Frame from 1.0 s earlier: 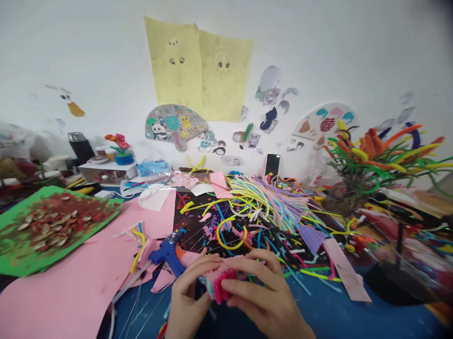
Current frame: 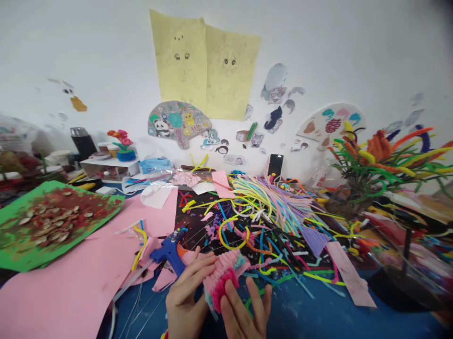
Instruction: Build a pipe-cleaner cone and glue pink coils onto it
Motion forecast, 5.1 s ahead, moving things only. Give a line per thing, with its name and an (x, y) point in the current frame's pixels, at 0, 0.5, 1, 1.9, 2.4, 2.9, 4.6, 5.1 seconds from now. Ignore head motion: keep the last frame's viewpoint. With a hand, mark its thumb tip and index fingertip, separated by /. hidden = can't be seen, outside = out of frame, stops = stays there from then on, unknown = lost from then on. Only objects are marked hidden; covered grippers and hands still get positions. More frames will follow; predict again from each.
pink and blue pipe-cleaner cone: (222, 271) (224, 273) (225, 276) (224, 280) (222, 277) (222, 280) (227, 311) (224, 315)
hot pink pipe-cleaner coil: (224, 289) (229, 293) (230, 297) (233, 301) (228, 296) (228, 303) hidden hidden
left hand: (214, 280)/(217, 269) (213, 284)/(220, 272) (213, 285)/(221, 274) (212, 293)/(219, 284) (207, 286)/(216, 278) (210, 292)/(216, 283) (210, 318)/(218, 307) (206, 321)/(214, 313)
right hand: outside/(211, 303) (236, 309)/(235, 302) (234, 313)/(228, 311) (235, 313)/(234, 295) (237, 335)/(223, 294) (237, 314)/(230, 307) unknown

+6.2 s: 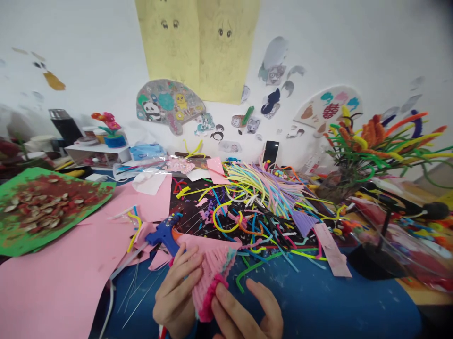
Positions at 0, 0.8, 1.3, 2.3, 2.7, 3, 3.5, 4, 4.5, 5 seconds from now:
pink and blue pipe-cleaner cone: (212, 273) (214, 273) (231, 269) (213, 291) (221, 291) (238, 283) (215, 289) (206, 304) (211, 318) (212, 319)
hot pink pipe-cleaner coil: (212, 299) (215, 298) (214, 283) (226, 280) (237, 282) (220, 282) (193, 299) (181, 312) (183, 327) (187, 329)
left hand: (196, 284)/(204, 272) (197, 281)/(206, 272) (210, 282)/(213, 277) (222, 293)/(221, 290) (227, 295)/(229, 291) (220, 289)/(220, 277) (181, 307)/(198, 292) (174, 313)/(194, 326) (176, 329)/(199, 337) (164, 330)/(196, 336)
right hand: (225, 335)/(209, 302) (228, 333)/(213, 309) (241, 328)/(230, 316) (233, 290)/(240, 291) (237, 290)/(233, 314) (240, 295)/(256, 288) (225, 291)/(220, 273) (220, 308)/(209, 292) (222, 319)/(220, 303) (221, 321)/(219, 303)

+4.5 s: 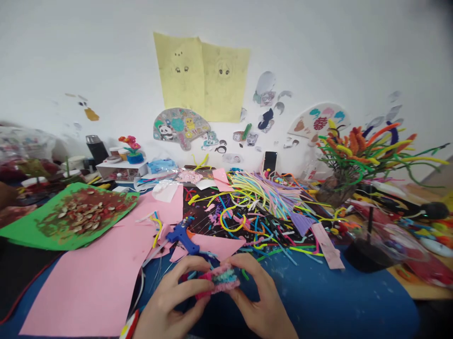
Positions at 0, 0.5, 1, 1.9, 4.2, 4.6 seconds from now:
pink and blue pipe-cleaner cone: (223, 279) (224, 279) (226, 282) (234, 279) (196, 246) (200, 247)
hot pink pipe-cleaner coil: (205, 283) (207, 284) (212, 290) (214, 285) (183, 259) (188, 259)
blue hot glue gun: (180, 234) (180, 234) (180, 234) (180, 234) (235, 256) (231, 267)
left hand: (199, 289)/(215, 288) (191, 288)/(214, 287) (202, 284)/(222, 295) (215, 298)/(225, 287) (185, 259)/(192, 250) (190, 259)/(196, 249)
right hand: (231, 282)/(228, 265) (230, 284)/(228, 266) (233, 289)/(227, 268) (240, 284)/(240, 268) (218, 258)/(223, 260) (228, 271)/(223, 274)

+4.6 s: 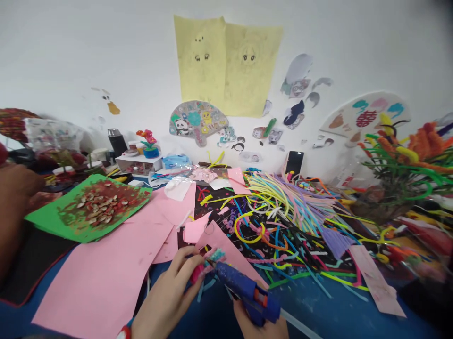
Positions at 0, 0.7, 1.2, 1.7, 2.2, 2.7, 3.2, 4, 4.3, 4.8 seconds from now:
pink and blue pipe-cleaner cone: (212, 260) (214, 262) (214, 261) (215, 261) (213, 260) (213, 259) (211, 261) (163, 253) (211, 277) (247, 293)
hot pink pipe-cleaner coil: (197, 274) (199, 274) (198, 274) (200, 276) (198, 275) (197, 273) (197, 274) (140, 276) (187, 296) (219, 287)
blue hot glue gun: (247, 290) (241, 295) (242, 298) (241, 294) (242, 299) (241, 299) (250, 293) (205, 231) stops
left hand: (200, 273)/(206, 262) (201, 271)/(208, 263) (200, 272)/(207, 263) (201, 275)/(209, 265) (199, 272)/(207, 263) (198, 273)/(205, 263) (198, 274)/(205, 263) (155, 276)/(148, 259) (193, 294)/(197, 281) (201, 306)/(203, 286)
right hand: (243, 297)/(237, 298) (242, 301)/(237, 297) (245, 305)/(239, 307) (242, 297)/(239, 301) (244, 303)/(238, 304) (245, 307)/(238, 303) (246, 294)/(245, 297) (213, 246)/(217, 225) (219, 296)/(217, 250) (240, 297)/(240, 270)

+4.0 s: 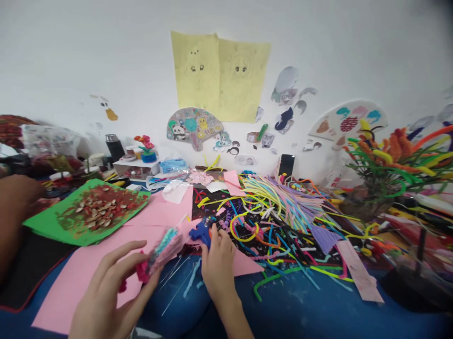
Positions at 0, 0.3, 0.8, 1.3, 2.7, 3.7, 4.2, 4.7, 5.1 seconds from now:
pink and blue pipe-cleaner cone: (163, 250) (207, 270) (239, 283) (238, 288) (266, 295) (273, 327) (264, 301) stops
hot pink pipe-cleaner coil: (143, 270) (186, 287) (215, 278) (220, 280) (243, 289) outside (257, 325) (259, 328) (257, 323)
left hand: (156, 271)/(150, 255) (191, 286)/(195, 273) (198, 296)/(200, 275) (215, 306)/(219, 283) (221, 295)/(224, 268) outside/(258, 271) (268, 335)/(260, 268) (258, 329)/(253, 273) (259, 330)/(253, 270)
right hand: (210, 245)/(213, 226) (214, 285)/(213, 246) (234, 287)/(234, 263) (238, 293)/(237, 267) (263, 298)/(261, 277) unknown

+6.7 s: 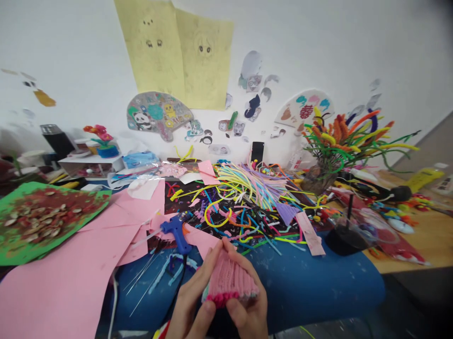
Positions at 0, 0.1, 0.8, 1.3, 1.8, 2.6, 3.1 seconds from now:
pink and blue pipe-cleaner cone: (229, 277) (227, 277) (237, 264) (230, 267) (225, 266) (232, 293) (226, 296)
hot pink pipe-cleaner coil: (222, 298) (220, 296) (259, 261) (240, 262) (226, 254) (209, 288) (216, 278)
left hand: (212, 300)/(216, 253) (211, 294)/(215, 255) (209, 295)/(211, 252) (217, 286)/(226, 276) (153, 259)/(167, 275) (222, 311)/(216, 267) (222, 332)/(210, 270)
right hand: (232, 301)/(232, 256) (226, 293)/(228, 256) (245, 276)/(231, 254) (228, 276)/(223, 259) (222, 275)/(223, 257) (224, 302)/(224, 278) (231, 298)/(223, 288)

